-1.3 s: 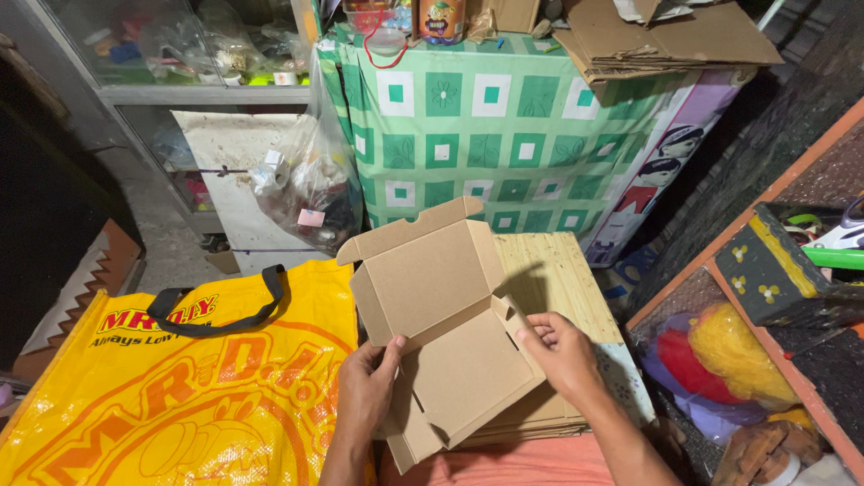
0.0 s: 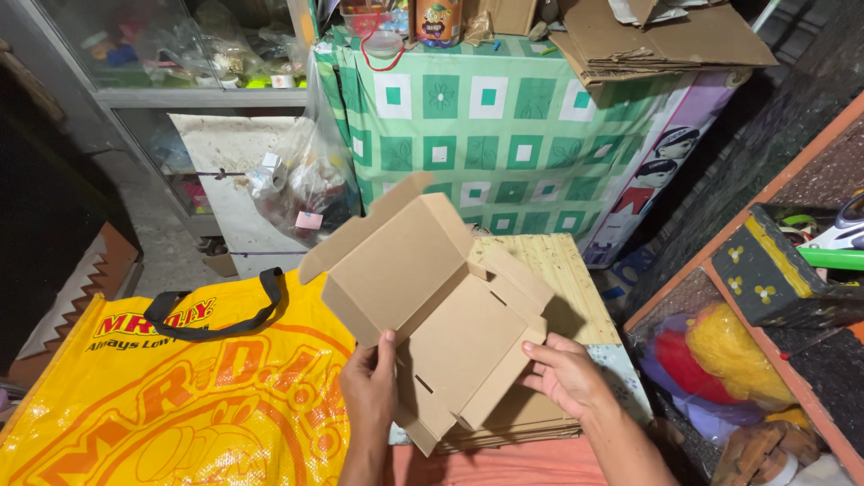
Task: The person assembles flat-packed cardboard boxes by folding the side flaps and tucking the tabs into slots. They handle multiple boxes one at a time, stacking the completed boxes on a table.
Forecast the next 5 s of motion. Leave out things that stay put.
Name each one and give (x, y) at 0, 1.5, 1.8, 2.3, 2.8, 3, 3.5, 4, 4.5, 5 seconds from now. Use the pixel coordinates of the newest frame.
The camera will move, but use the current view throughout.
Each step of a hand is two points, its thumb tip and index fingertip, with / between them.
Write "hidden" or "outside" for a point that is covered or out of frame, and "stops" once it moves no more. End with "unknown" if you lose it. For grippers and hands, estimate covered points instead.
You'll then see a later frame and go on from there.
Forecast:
brown cardboard mailer box: (425, 317) (477, 351) (485, 358) (484, 366) (485, 362) (485, 359) (499, 398) (513, 399) (445, 297) (447, 303)
left hand: (388, 337)/(395, 353) (416, 351)/(414, 351) (412, 351)/(421, 350) (419, 351)/(419, 356) (413, 347)/(420, 337) (416, 345)/(424, 334) (419, 359)/(428, 349) (431, 369)/(439, 359) (401, 338)/(402, 319) (443, 367)/(435, 344)
right hand: (527, 343)/(517, 336) (537, 333)/(529, 334) (545, 337)/(535, 337) (543, 342)/(532, 340) (541, 334)/(526, 323) (541, 336)/(527, 323) (547, 341)/(536, 334) (553, 339)/(540, 339) (596, 289)/(577, 289) (545, 304)/(529, 302)

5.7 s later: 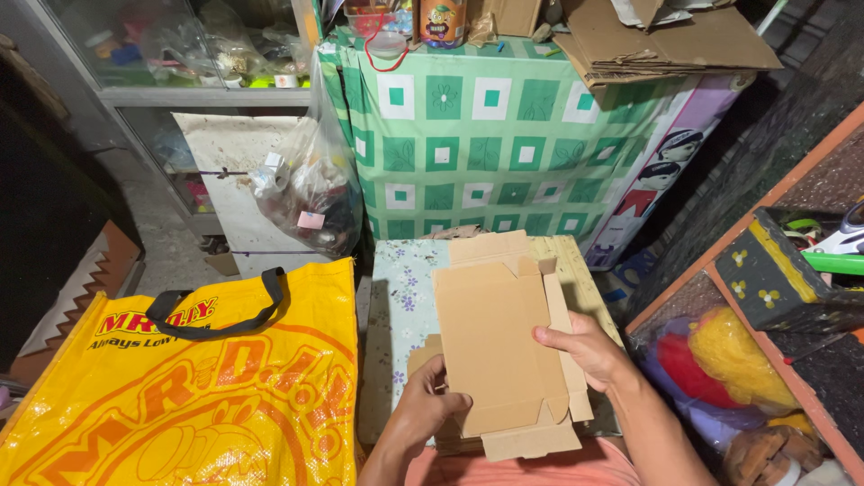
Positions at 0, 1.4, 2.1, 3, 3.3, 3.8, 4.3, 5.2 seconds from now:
brown cardboard mailer box: (502, 344) (493, 378) (493, 350) (529, 270) (517, 284) (503, 305) (519, 282) (512, 301)
left hand: (467, 398)/(470, 367) (421, 322)/(443, 326) (468, 363)/(468, 344) (458, 339)/(459, 324) (456, 342)/(458, 342) (458, 350)/(458, 335) (455, 372)/(460, 349) (442, 362)/(461, 338)
right hand: (537, 333)/(523, 321) (521, 324)/(511, 319) (523, 329)/(517, 318) (559, 274)/(553, 259) (550, 290)/(551, 274) (533, 311)/(529, 298) (552, 301)/(543, 287) (577, 270)/(541, 268)

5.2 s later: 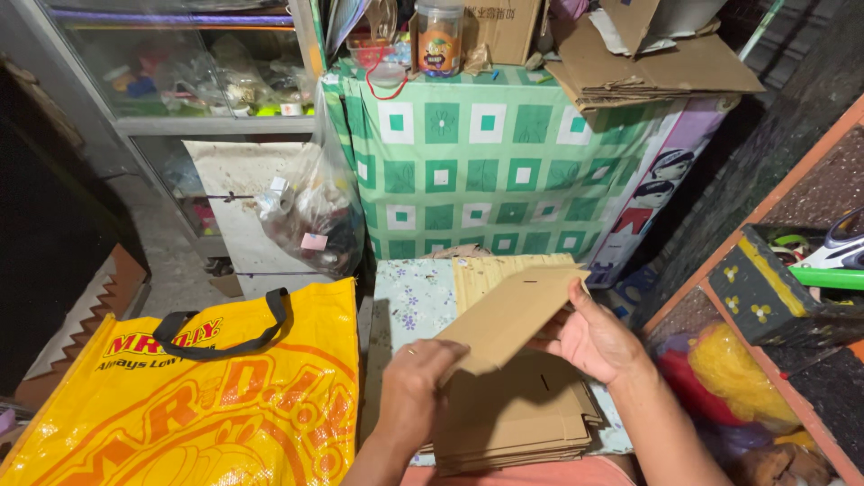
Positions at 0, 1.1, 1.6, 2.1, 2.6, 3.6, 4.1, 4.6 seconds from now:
brown cardboard mailer box: (510, 317) (499, 322) (497, 373) (493, 400) (503, 402) (497, 394) stops
stack of flat cardboard boxes: (510, 416) (510, 416) (510, 416) (510, 416) (510, 416) (510, 416) (506, 371) (509, 376)
left hand: (442, 378)/(460, 353) (430, 343)/(427, 325) (425, 371)/(420, 363) (425, 395)/(406, 379) (514, 431)/(489, 376) (495, 393)/(468, 362) (482, 390)/(469, 360) (450, 379)/(421, 381)
right hand: (573, 287)/(539, 286) (578, 320)/(563, 305) (570, 371)/(561, 362) (562, 402)/(572, 393) (557, 405)/(575, 356) (544, 374)/(585, 352) (551, 379)/(554, 392) (556, 373)/(557, 388)

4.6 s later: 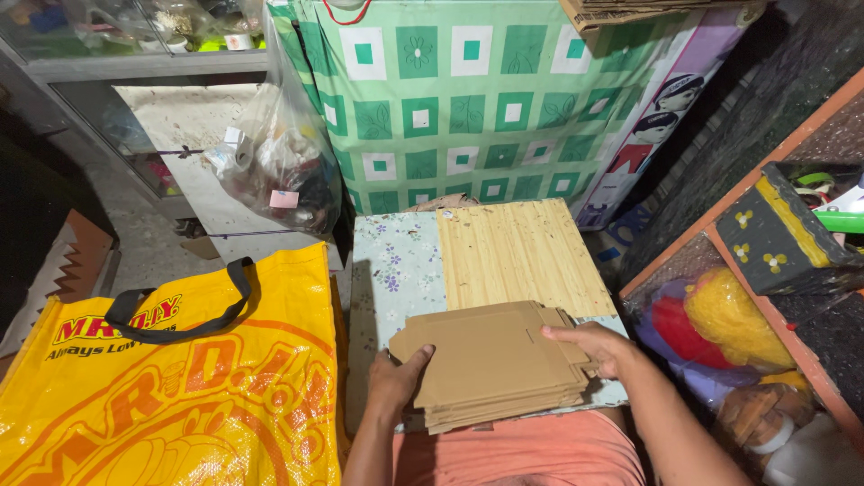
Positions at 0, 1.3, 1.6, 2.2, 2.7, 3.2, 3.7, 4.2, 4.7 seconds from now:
brown cardboard mailer box: (486, 352) (495, 339) (495, 341) (490, 319) (486, 277) (462, 302) (490, 338) (514, 303) (506, 338)
stack of flat cardboard boxes: (491, 367) (492, 316) (489, 315) (486, 327) (477, 282) (456, 307) (473, 338) (485, 296) (487, 339)
left hand: (432, 348)/(402, 349) (439, 357)/(417, 315) (440, 355)/(413, 308) (426, 313)/(407, 330) (370, 297)/(396, 286) (418, 304)/(401, 303) (451, 315)/(423, 294) (487, 335)/(444, 283) (478, 318)/(436, 278)
right hand: (544, 332)/(545, 345) (559, 347)/(557, 320) (558, 345)/(556, 315) (550, 309)/(550, 316) (548, 308)/(550, 307) (540, 341)/(529, 328) (518, 322)/(512, 305) (530, 328)/(517, 304) (541, 335)/(530, 308)

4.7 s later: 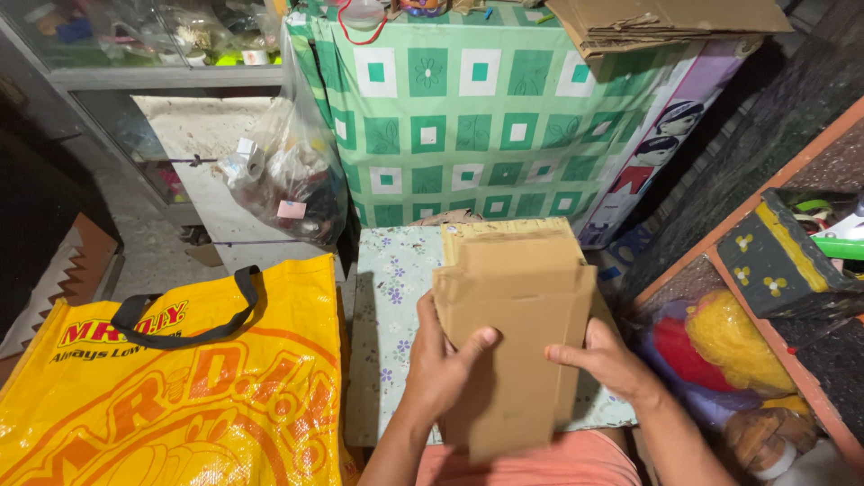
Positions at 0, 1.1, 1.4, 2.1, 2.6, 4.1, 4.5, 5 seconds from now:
brown cardboard mailer box: (516, 351) (507, 374) (502, 366) (469, 279) (482, 300) (478, 292) (480, 286) (483, 285)
stack of flat cardboard boxes: (513, 346) (513, 374) (505, 369) (474, 282) (485, 302) (481, 293) (482, 287) (482, 271)
left hand: (490, 330)/(449, 290) (428, 306)/(415, 296) (453, 316)/(453, 323) (416, 287)/(427, 284) (422, 302)/(428, 322) (428, 292)/(422, 300) (428, 294)/(414, 283) (427, 295)/(410, 259)
right hand: (550, 350)/(539, 323) (534, 356)/(527, 327) (541, 345)/(527, 324) (535, 299)/(528, 287) (542, 308)/(533, 311) (538, 292)/(536, 295) (540, 288)/(540, 281) (541, 293)/(546, 264)

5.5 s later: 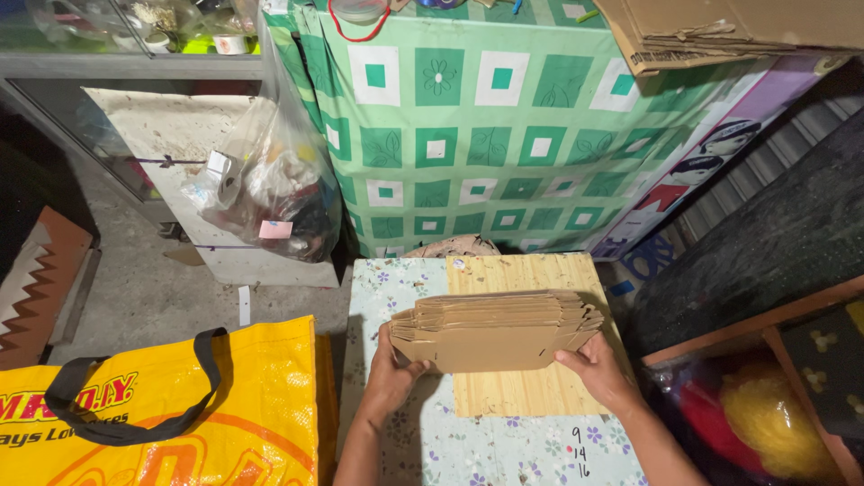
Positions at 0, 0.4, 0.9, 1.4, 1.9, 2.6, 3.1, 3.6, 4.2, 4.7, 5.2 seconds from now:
brown cardboard mailer box: (493, 347) (493, 342) (479, 318) (474, 267) (470, 282) (449, 307) (452, 336) (468, 339) (484, 254) (496, 168) (505, 151)
stack of flat cardboard boxes: (493, 331) (493, 326) (481, 321) (477, 270) (477, 285) (459, 308) (456, 336) (474, 339) (491, 254) (505, 168) (514, 151)
left hand: (430, 361)/(409, 318) (429, 359)/(407, 318) (410, 319)/(406, 317) (358, 285)/(390, 253) (428, 277)/(429, 274) (400, 293)/(413, 287) (416, 310)/(411, 311) (451, 316)/(444, 317) (447, 227)/(455, 238) (449, 141)/(450, 158) (463, 134)/(456, 144)
right hand: (558, 354)/(566, 321) (561, 350)/(567, 315) (557, 325)/(545, 318) (548, 289)/(537, 281) (559, 318)/(548, 306) (583, 330)/(603, 329) (590, 317)/(593, 319) (538, 303)/(547, 296) (534, 189)/(539, 183) (559, 98)/(546, 111) (646, 75)/(634, 78)

